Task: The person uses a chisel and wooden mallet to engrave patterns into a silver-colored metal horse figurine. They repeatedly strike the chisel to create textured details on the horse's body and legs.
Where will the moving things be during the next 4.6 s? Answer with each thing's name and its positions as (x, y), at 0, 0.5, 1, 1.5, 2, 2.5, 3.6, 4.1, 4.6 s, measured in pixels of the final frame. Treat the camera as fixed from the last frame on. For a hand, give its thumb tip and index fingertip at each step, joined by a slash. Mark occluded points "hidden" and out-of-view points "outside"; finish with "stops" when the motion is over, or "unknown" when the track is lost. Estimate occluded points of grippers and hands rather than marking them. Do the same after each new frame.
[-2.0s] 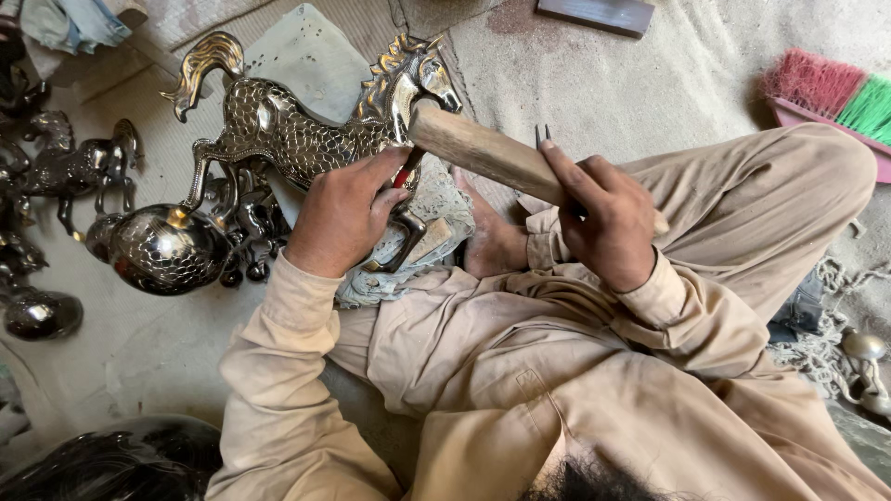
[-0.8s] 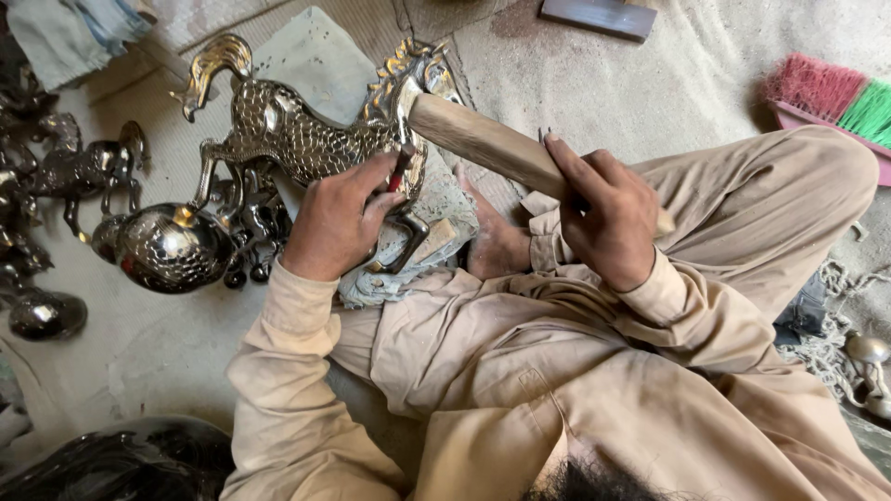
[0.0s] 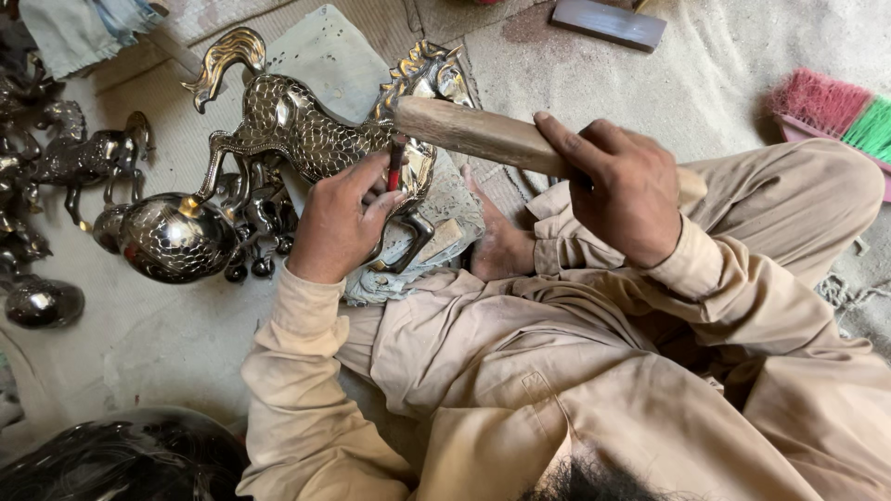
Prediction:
wooden mallet stick: (518, 145) (515, 126) (505, 142) (495, 135) (492, 110) (492, 138) (476, 139) (464, 129) (462, 142)
small red-handled chisel: (395, 171) (390, 174) (385, 176) (381, 179) (376, 181) (374, 185) (363, 191) (361, 199) (357, 201)
left hand: (400, 196)/(396, 153) (396, 196)/(392, 146) (396, 196)/(389, 156) (394, 198)/(385, 158) (391, 199)/(379, 167) (387, 203)/(378, 169) (379, 207)/(363, 175) (379, 211)/(361, 180) (375, 214)/(358, 185)
right hand: (569, 162)/(540, 120) (567, 173)/(545, 97) (556, 153)/(526, 111) (556, 153)/(519, 101) (550, 158)/(525, 85) (543, 143)/(501, 102) (532, 137)/(484, 104) (524, 137)/(479, 87) (514, 150)/(475, 104)

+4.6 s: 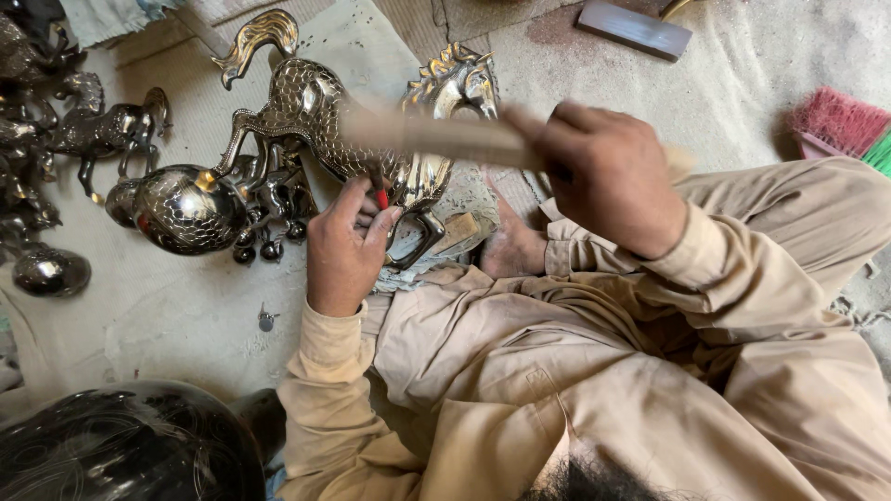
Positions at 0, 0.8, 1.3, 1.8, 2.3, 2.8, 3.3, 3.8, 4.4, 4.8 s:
wooden mallet stick: (490, 143) (484, 132) (498, 159) (494, 161) (489, 155) (492, 162) (487, 171) (495, 172) (483, 156) (478, 168)
small red-handled chisel: (380, 195) (378, 196) (381, 201) (385, 203) (384, 207) (385, 210) (387, 212) (386, 213) (311, 219) (378, 208)
left hand: (396, 209)/(383, 179) (394, 214)/(378, 179) (396, 216)/(380, 186) (395, 220)/(385, 189) (394, 219)/(385, 180) (395, 224)/(384, 192) (397, 225)/(384, 196) (397, 225)/(384, 192) (353, 224)/(320, 202) (394, 226)/(380, 187)
right hand: (540, 155)/(507, 107) (541, 158)/(512, 95) (538, 169)/(503, 128) (545, 175)/(504, 127) (557, 190)/(517, 125) (557, 192)/(518, 129) (548, 204)/(511, 135) (543, 203)/(510, 143) (523, 213)/(508, 150) (516, 211)/(504, 157)

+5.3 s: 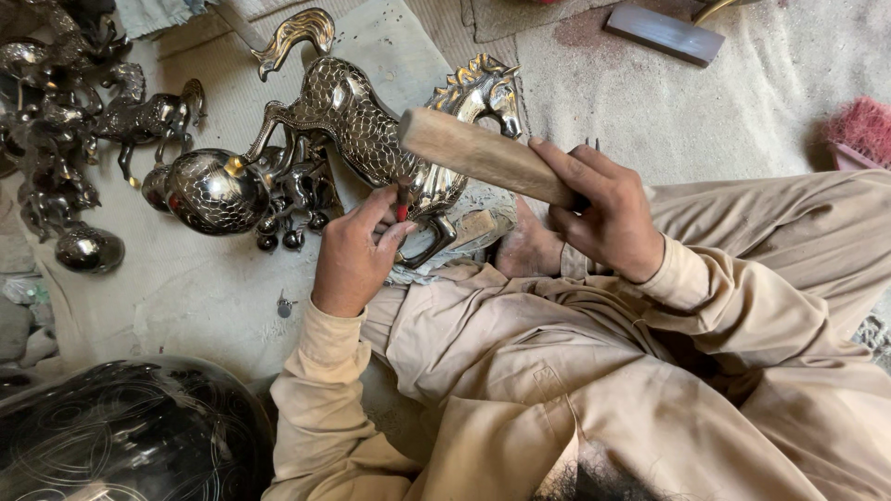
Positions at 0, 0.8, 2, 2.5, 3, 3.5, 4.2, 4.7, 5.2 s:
wooden mallet stick: (504, 164) (510, 173) (514, 182) (519, 177) (514, 197) (524, 202) (506, 112) (475, 19) (473, 63)
small red-handled chisel: (402, 209) (402, 216) (406, 218) (406, 221) (405, 230) (406, 233) (316, 202) (361, 208) (410, 190)
large engraved metal horse figurine: (365, 131) (365, 131) (365, 131) (365, 131) (365, 131) (365, 131) (387, 141) (384, 125) (387, 122)
left hand: (411, 227)/(402, 184) (411, 232)/(403, 192) (413, 237)/(403, 199) (412, 239)/(409, 197) (412, 242)/(406, 213) (412, 245)/(410, 218) (343, 197)/(323, 187) (392, 202)/(373, 187) (439, 189)/(419, 175)
right hand: (559, 208)/(533, 139) (558, 221)/(532, 149) (553, 223)/(535, 161) (553, 222)/(543, 151) (548, 226)/(530, 172) (552, 222)/(546, 165) (516, 186)/(520, 123) (468, 67)/outside (496, 117)/(484, 38)

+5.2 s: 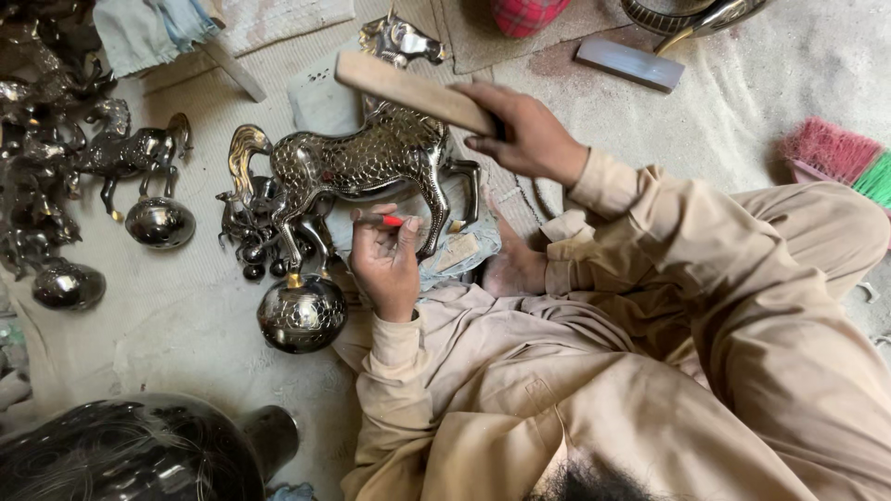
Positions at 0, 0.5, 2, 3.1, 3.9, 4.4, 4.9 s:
wooden mallet stick: (439, 102) (513, 145) (503, 138) (537, 153) (536, 155) (543, 151) (529, 144)
small red-handled chisel: (388, 220) (407, 183) (410, 185) (418, 187) stops
large engraved metal horse figurine: (362, 159) (336, 168) stops
left hand: (415, 217)/(395, 205) (429, 195)/(407, 169) (429, 194)/(407, 178) (428, 198)/(417, 173) (430, 199)/(418, 174) (434, 200)/(423, 170) (432, 202)/(424, 167)
right hand: (464, 148)/(447, 80) (556, 157)/(510, 117) (550, 138)/(507, 108) (569, 149)/(528, 114) (574, 151)/(534, 113) (574, 154)/(538, 116) (569, 161)/(543, 117)

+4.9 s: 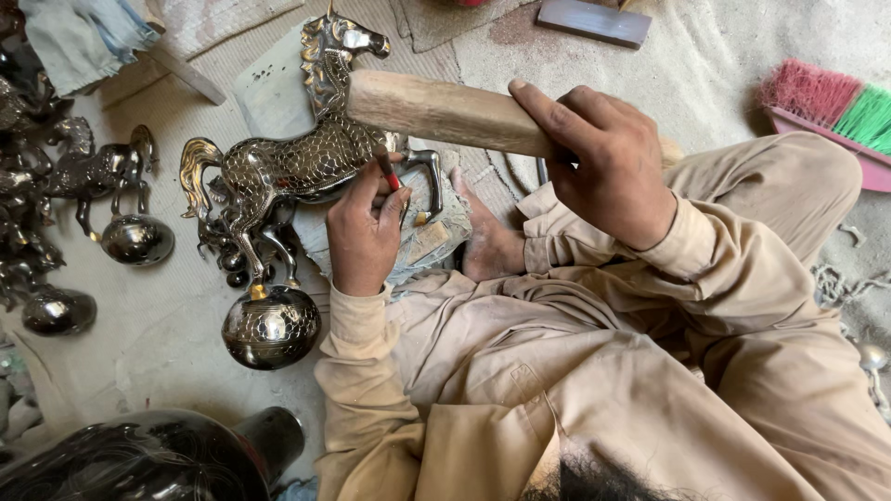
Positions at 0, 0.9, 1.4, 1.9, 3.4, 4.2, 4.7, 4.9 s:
wooden mallet stick: (501, 122) (510, 145) (515, 124) (513, 144) (511, 149) (505, 154) (506, 141) (502, 143)
left hand: (407, 191)/(395, 155) (407, 198)/(393, 157) (410, 198)/(398, 153) (410, 197)/(401, 157) (410, 206)/(400, 167) (406, 209)/(396, 164) stops
right hand: (545, 138)/(512, 92) (553, 150)/(521, 106) (559, 157)/(534, 102) (559, 151)/(527, 104) (555, 160)/(523, 112) (555, 167)/(520, 113) stops

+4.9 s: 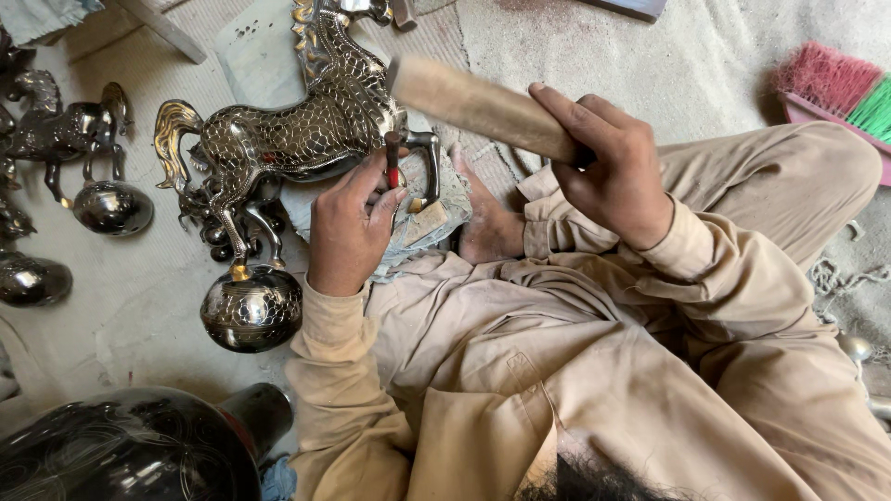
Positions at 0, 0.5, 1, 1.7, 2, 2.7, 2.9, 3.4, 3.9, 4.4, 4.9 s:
wooden mallet stick: (512, 120) (514, 140) (511, 130) (499, 132) (489, 142) (494, 148) (497, 149) (490, 141) (484, 150) (488, 149) (495, 164)
small red-handled chisel: (393, 171) (395, 178) (391, 180) (385, 190) (378, 193) (380, 195) (382, 196) (378, 200) (377, 204) (379, 207) (385, 208)
left hand: (403, 192)/(396, 144) (406, 196)/(398, 151) (402, 198)/(393, 154) (393, 208)/(381, 172) (391, 208)/(382, 172) (392, 210)/(382, 180) (394, 213)/(383, 180) (391, 215)/(380, 177) (389, 217)/(377, 182) (393, 218)/(379, 183) (393, 218)/(383, 189)
right hand: (563, 154)/(538, 90) (563, 154)/(533, 95) (556, 154)/(531, 97) (546, 154)/(513, 105) (545, 163)/(509, 106) (541, 159)/(505, 113) (543, 162)/(507, 113) (540, 165)/(509, 106) (537, 171)/(502, 114) (535, 174)/(507, 111) (540, 163)/(504, 121)

